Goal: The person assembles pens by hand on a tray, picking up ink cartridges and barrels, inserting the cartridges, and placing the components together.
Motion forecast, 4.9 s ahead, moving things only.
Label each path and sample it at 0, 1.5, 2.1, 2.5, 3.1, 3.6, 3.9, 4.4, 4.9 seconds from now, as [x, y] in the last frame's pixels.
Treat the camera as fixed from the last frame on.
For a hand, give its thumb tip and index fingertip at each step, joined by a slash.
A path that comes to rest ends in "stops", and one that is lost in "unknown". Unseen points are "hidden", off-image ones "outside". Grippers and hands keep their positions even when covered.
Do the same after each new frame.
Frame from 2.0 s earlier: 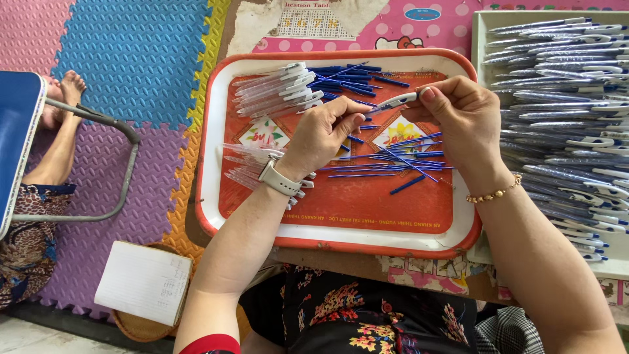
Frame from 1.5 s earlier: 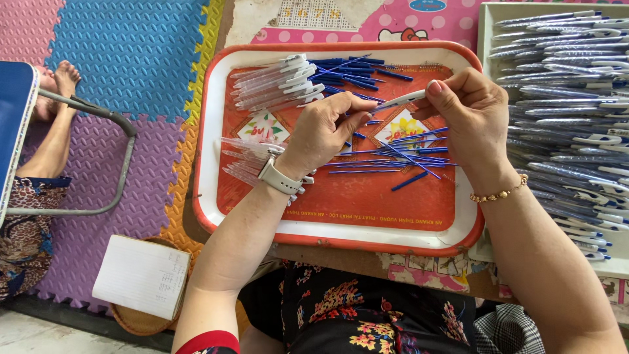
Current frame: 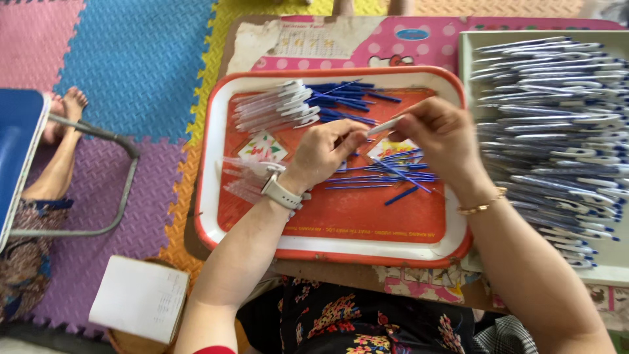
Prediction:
clear pen barrel with white clip: hidden hidden [330, 149] [346, 135] [348, 134] [361, 140] [366, 142] [364, 139] [359, 141]
thin blue ink cartridge: hidden hidden hidden hidden [429, 178] [413, 124] [414, 130] stops
left hand: [364, 134]/[371, 133] [326, 134]/[323, 134] [337, 154]/[327, 146] [354, 140]/[356, 130] [350, 138]/[358, 130] [372, 145]/[380, 132] [376, 148]/[381, 134] [375, 144]/[379, 128] [375, 147]/[370, 128]
right hand: [397, 119]/[398, 119] [468, 135]/[471, 86] [401, 156]/[412, 155] [389, 174]/[398, 167] [440, 189]/[450, 181] [399, 127]/[392, 109] [386, 129]/[389, 120] [381, 134]/[387, 125] [375, 141]/[379, 132]

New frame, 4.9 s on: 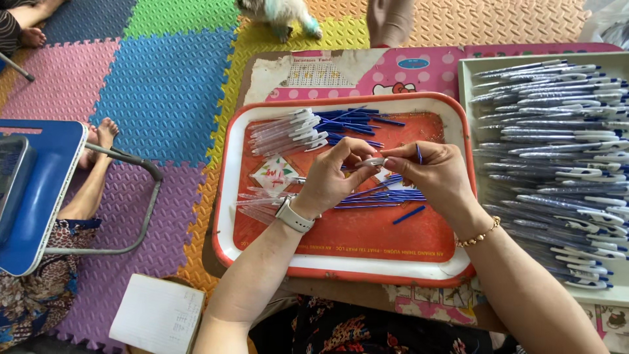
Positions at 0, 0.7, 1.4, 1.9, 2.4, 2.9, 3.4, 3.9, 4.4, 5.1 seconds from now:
clear pen barrel with white clip: [367, 163] [374, 153] [364, 141] [363, 145] [367, 148] [367, 149] [366, 149] [369, 154] stops
thin blue ink cartridge: [419, 153] [429, 146] [405, 146] [409, 132] [395, 142] [393, 145] [391, 148] [390, 150] [393, 148] [398, 144]
left hand: [382, 169]/[376, 151] [372, 157]/[376, 149] [362, 151]/[366, 140] [363, 152]/[369, 139] [364, 154]/[372, 145] [367, 154]/[373, 143] [367, 152]/[380, 133] [366, 157]/[380, 144] [372, 164]/[382, 150] [371, 163]/[387, 143]
right hand: [381, 163]/[385, 154] [396, 146]/[397, 139] [406, 147]/[391, 125] [415, 134]/[410, 126] [403, 144]/[397, 139] [404, 142]/[402, 143] [401, 142]/[400, 142] [401, 144]/[399, 145] [388, 158]/[376, 151] [414, 138]/[415, 126]

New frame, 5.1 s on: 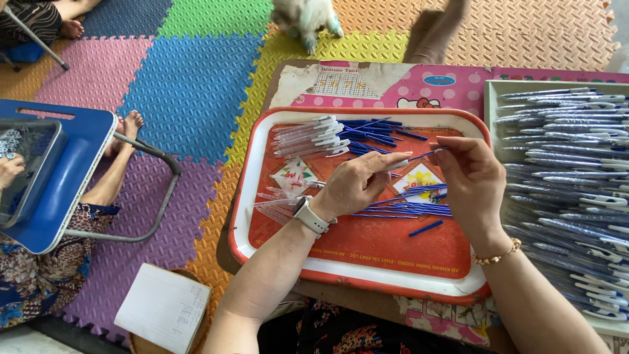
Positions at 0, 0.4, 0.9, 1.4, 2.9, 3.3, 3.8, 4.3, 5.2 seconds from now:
clear pen barrel with white clip: [389, 166] [394, 168] [431, 142] [425, 141] [376, 135] [378, 136] [388, 145] [392, 157] [399, 159]
thin blue ink cartridge: [423, 155] [420, 151] [417, 145] [414, 145] hidden hidden hidden hidden hidden
blue pen plunger: hidden hidden hidden hidden hidden hidden [455, 191] [445, 151] [453, 152]
left hand: [394, 172]/[411, 153] [395, 171]/[409, 142] [385, 158]/[398, 141] [386, 163]/[394, 146] [376, 151]/[384, 140] [377, 152]/[383, 140] [386, 160]/[389, 150] [388, 165]/[392, 154] [390, 165]/[397, 152]
right hand: [439, 150]/[441, 139] [410, 165]/[419, 158] [472, 137]/[474, 135] [462, 139]/[466, 128] [437, 165]/[436, 160] [421, 183]/[424, 176] [437, 197]/[451, 191] [451, 153]/[443, 143] [436, 160]/[436, 150]

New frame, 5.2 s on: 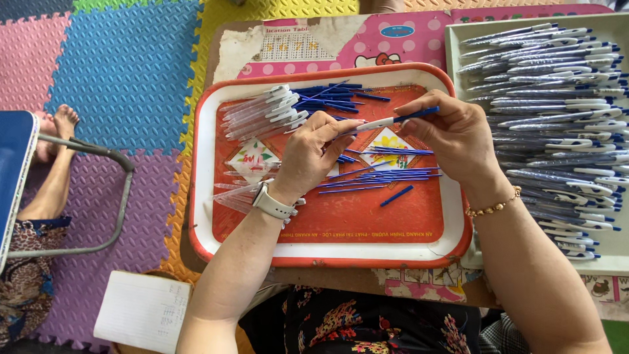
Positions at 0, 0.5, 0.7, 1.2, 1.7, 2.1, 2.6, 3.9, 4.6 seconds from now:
clear pen barrel with white clip: [362, 128] [354, 122] [355, 123] [360, 128] [359, 127] [366, 128] [381, 116] [382, 121] [380, 121]
blue pen plunger: [417, 114] [403, 108] [398, 118] [405, 117] [399, 112] hidden hidden hidden hidden
right hand: [400, 125]/[399, 113] [405, 120]/[410, 101] [404, 120]/[406, 109] [404, 116]/[405, 108] [411, 107]/[409, 100] [397, 116]/[397, 116] [424, 94]/[430, 100] [420, 98]/[420, 107] [415, 102]/[414, 105]

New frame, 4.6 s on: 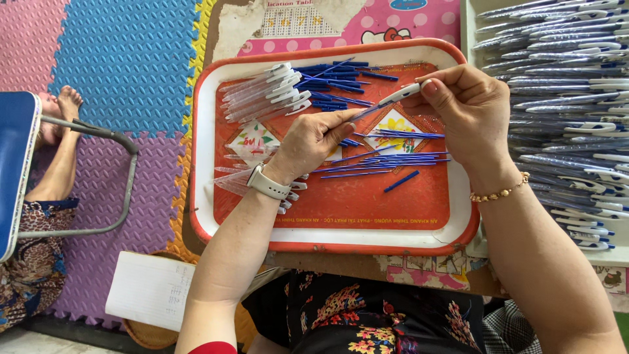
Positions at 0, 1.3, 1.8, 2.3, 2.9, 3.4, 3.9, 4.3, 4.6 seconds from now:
clear pen barrel with white clip: [385, 102] [386, 102] [387, 104] [390, 102] [383, 100] [370, 119] [363, 124] [393, 132] [585, 79]
left hand: [353, 128]/[361, 110] [355, 130]/[363, 113] [355, 134]/[371, 122] [358, 131]/[365, 114] [351, 126]/[361, 111] [361, 128]/[375, 124] [363, 132]/[369, 119] [371, 140]/[378, 128] [354, 127]/[359, 122]
right hand: [424, 81]/[422, 84] [430, 78]/[426, 83] [431, 84]/[426, 81] [438, 79]/[442, 78] [426, 87]/[424, 86] [395, 102]/[400, 103] [388, 122]/[387, 109] [425, 131]/[418, 122] outside

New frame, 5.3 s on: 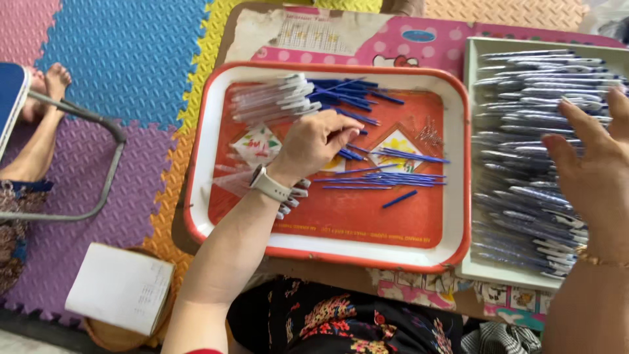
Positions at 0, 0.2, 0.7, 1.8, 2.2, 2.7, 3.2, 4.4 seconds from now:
clear pen barrel with white clip: hidden hidden hidden [312, 109] [355, 127] [367, 138] [373, 138] [377, 136]
bunch of clear pen barrels: [274, 99] [274, 99] [283, 98] [286, 127] [282, 118] stops
left hand: [355, 131]/[363, 128] [349, 124]/[350, 123] [295, 93]/[290, 70] [312, 106]/[309, 108] [356, 129]/[361, 119] [368, 142]/[375, 131] [372, 144]/[378, 133] [379, 143]/[387, 129]
right hand: [550, 135]/[569, 106] [424, 160]/[421, 137] [369, 174]/[369, 158] [392, 153]/[396, 147] [423, 122]/[418, 124] [405, 133]/[406, 120] [407, 132]/[408, 130] [404, 126]/[415, 120]

